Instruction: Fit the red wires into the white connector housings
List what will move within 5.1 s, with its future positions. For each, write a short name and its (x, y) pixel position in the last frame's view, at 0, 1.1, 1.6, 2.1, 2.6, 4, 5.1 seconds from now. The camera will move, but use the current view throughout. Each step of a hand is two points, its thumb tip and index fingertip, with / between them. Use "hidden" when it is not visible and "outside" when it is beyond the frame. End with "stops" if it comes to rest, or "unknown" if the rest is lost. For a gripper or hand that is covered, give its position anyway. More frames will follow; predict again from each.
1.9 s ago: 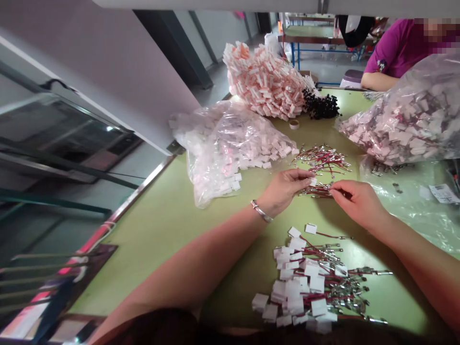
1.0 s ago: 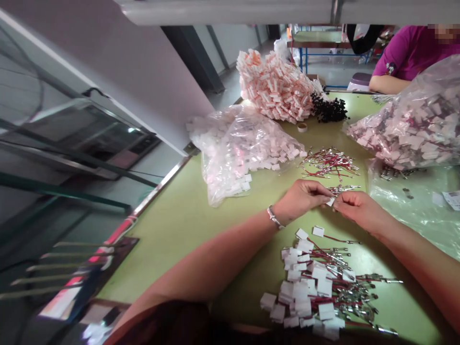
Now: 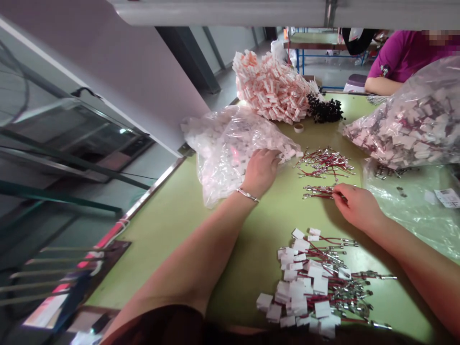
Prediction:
white connector housing: hidden (323, 202) (309, 219) stops
red wire with metal terminals: (329, 195) (341, 203) (329, 228) stops
white connector housing: hidden hidden hidden (291, 164) (310, 183) (314, 191) (318, 206)
red wire with metal terminals: hidden hidden (327, 196) (328, 195) (332, 188) (333, 199) (337, 211)
left hand: (279, 160)/(282, 157) (328, 206)/(325, 201) (266, 166)/(272, 166) (290, 167)/(290, 164) (309, 178)/(311, 178) (316, 189)/(313, 189) (326, 209)/(319, 207)
right hand: (335, 194)/(332, 196) (332, 202)/(330, 207) (326, 202)/(323, 204) (327, 196)/(327, 197) (332, 189)/(329, 193) (329, 201)/(330, 209) (326, 209)/(329, 216)

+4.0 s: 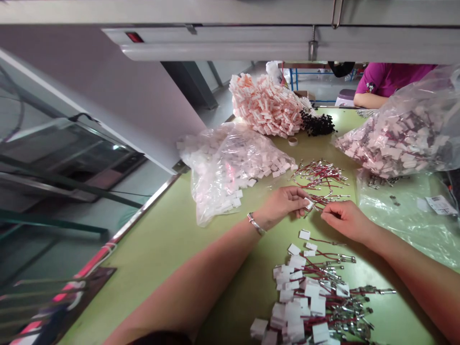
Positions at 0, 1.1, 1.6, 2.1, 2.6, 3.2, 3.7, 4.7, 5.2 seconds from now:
white connector housing: (309, 204) (314, 219) (307, 239) stops
red wire with metal terminals: (328, 211) (332, 223) (328, 241) (328, 241) (328, 241) (328, 241) (328, 241) (328, 241) hidden
white connector housing: hidden hidden hidden hidden hidden (310, 199) (315, 206) (323, 247) (323, 247)
red wire with metal terminals: hidden hidden hidden (323, 199) (325, 203) (330, 204) (335, 212) (342, 246) (342, 246)
left hand: (310, 202)/(307, 202) (321, 222)/(315, 220) (266, 171)/(267, 173) (270, 172)/(270, 168) (269, 174)/(265, 172) (310, 198)/(308, 195) (315, 206)/(315, 202) (302, 204)/(301, 208) (291, 182)/(293, 182)
right hand: (324, 213)/(325, 222) (322, 221)/(325, 229) (322, 204)/(322, 206) (325, 199)/(324, 199) (326, 206)/(324, 208) (328, 206)/(325, 209) (324, 214)/(326, 222) (320, 207)/(321, 210) (321, 200)/(316, 202)

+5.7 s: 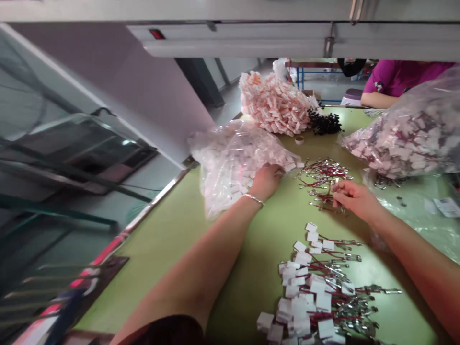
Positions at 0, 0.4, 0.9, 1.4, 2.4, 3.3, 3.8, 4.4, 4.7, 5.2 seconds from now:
white connector housing: hidden (305, 187) (318, 197) (322, 204) (316, 227) (312, 227) stops
red wire with metal terminals: (335, 193) (334, 200) (338, 209) (340, 213) (336, 233) (333, 238) (333, 238) hidden hidden hidden
white connector housing: hidden hidden hidden hidden hidden (303, 180) (314, 191) (315, 193) (315, 194) (321, 203)
red wire with metal terminals: hidden hidden hidden hidden hidden (336, 199) (337, 189) (336, 199) (337, 201) (340, 207)
left hand: (280, 174)/(283, 170) (308, 182)/(303, 184) (317, 196)/(321, 192) (323, 201)/(320, 201) (312, 172)/(316, 174) (303, 183)/(306, 180) (312, 191)/(316, 187) (313, 192)/(314, 192) (313, 193)/(316, 191) (321, 205)/(322, 203)
right hand: (333, 196)/(329, 196) (331, 201)/(330, 213) (326, 208)/(327, 221) (332, 211)/(338, 222) (324, 233)/(334, 245) (341, 199)/(332, 202) (337, 190)/(336, 194) (331, 199)/(330, 202) (329, 200)/(331, 211) (327, 206)/(333, 216)

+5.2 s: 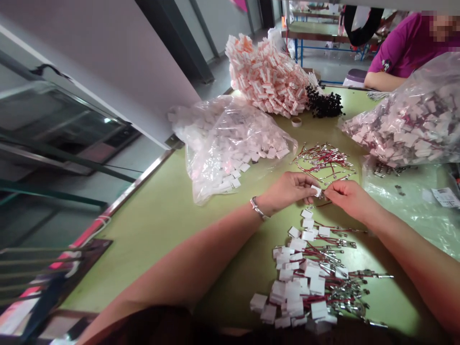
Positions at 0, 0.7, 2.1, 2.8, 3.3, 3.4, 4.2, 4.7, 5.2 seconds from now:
white connector housing: (317, 191) (307, 215) (307, 215) (307, 215) hidden hidden hidden hidden hidden
red wire with metal terminals: (337, 196) (329, 225) (329, 225) (329, 225) hidden hidden hidden hidden hidden
white connector housing: hidden (238, 185) (305, 182) (310, 194) (314, 200) (315, 205) (318, 225) stops
red wire with metal terminals: hidden (329, 195) (332, 195) (331, 199) (331, 208) (333, 209) (338, 235) stops
white connector housing: hidden hidden hidden hidden hidden hidden hidden (263, 172) (278, 178)
left hand: (318, 193)/(319, 191) (237, 184)/(239, 183) (304, 185)/(304, 180) (310, 193)/(312, 190) (316, 199)/(313, 198) (317, 202)/(315, 201) (263, 171)/(259, 180) (265, 173)/(269, 170) (283, 180)/(286, 175)
right hand: (324, 193)/(330, 204) (327, 205)/(322, 206) (330, 195)/(329, 200) (327, 204)/(326, 211) (320, 205)/(321, 212) (325, 206)/(327, 212) (327, 190)/(326, 193) (329, 192)/(327, 195) (331, 192)/(328, 196)

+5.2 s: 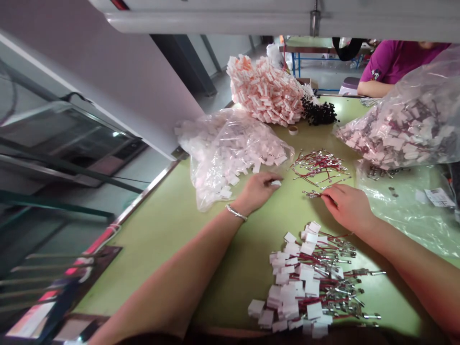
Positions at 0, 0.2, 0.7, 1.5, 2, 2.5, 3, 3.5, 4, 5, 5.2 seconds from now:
white connector housing: (276, 183) (299, 190) (305, 198) (309, 207) (302, 223) stops
red wire with metal terminals: (323, 196) (325, 197) (326, 202) (327, 209) (322, 224) (321, 223) (321, 223) (321, 223) (321, 223) hidden hidden
white connector housing: hidden hidden hidden hidden hidden hidden (277, 167) (302, 194) (305, 199) (300, 217) (300, 217)
red wire with metal terminals: hidden hidden hidden hidden hidden (322, 194) (325, 193) (323, 199) (324, 203) (321, 220) (321, 220)
left hand: (280, 185)/(284, 180) (298, 193)/(301, 186) (304, 200)/(306, 194) (312, 211)/(310, 208) (270, 169)/(267, 170) (257, 169)/(255, 165) (281, 175)/(281, 168) (303, 189)/(303, 192) (308, 195)/(306, 197) (245, 175)/(249, 177) (247, 173)/(248, 173)
right hand: (326, 195)/(323, 199) (321, 199)/(319, 204) (318, 205)/(318, 212) (316, 210)/(319, 218) (316, 217)/(317, 225) (323, 194)/(322, 196) (324, 194)/(323, 198) (321, 199)/(320, 202) (319, 203)/(318, 206) (334, 181)/(333, 185) (323, 194)/(324, 197)

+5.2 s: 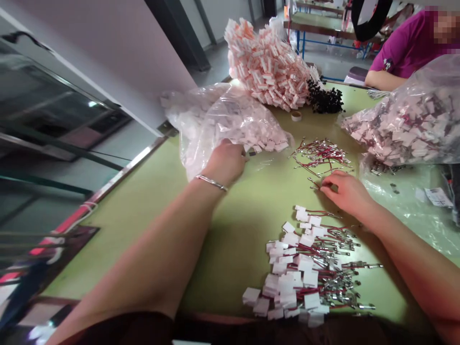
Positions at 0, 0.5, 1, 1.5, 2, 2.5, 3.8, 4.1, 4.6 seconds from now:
white connector housing: hidden (290, 172) (299, 180) (301, 185) (310, 196) (310, 198) (305, 194) stops
red wire with metal terminals: (325, 189) (330, 189) (329, 190) (324, 190) (328, 198) (327, 201) stops
white connector housing: hidden hidden hidden hidden hidden hidden (236, 160) (236, 160) (266, 157)
left hand: (244, 158)/(245, 158) (291, 169)/(293, 170) (300, 178)/(301, 176) (301, 180)/(303, 182) (312, 196)/(310, 197) (311, 199)/(311, 199) (233, 167)/(242, 163) (251, 157)/(258, 156) (271, 164)/(270, 163)
right hand: (324, 186)/(325, 189) (324, 187)/(323, 191) (322, 190)/(320, 192) (324, 189)/(322, 191) (318, 200)/(320, 208) (318, 202)/(319, 209) (331, 190)/(329, 193) (335, 184)/(334, 184) (329, 189)/(329, 195)

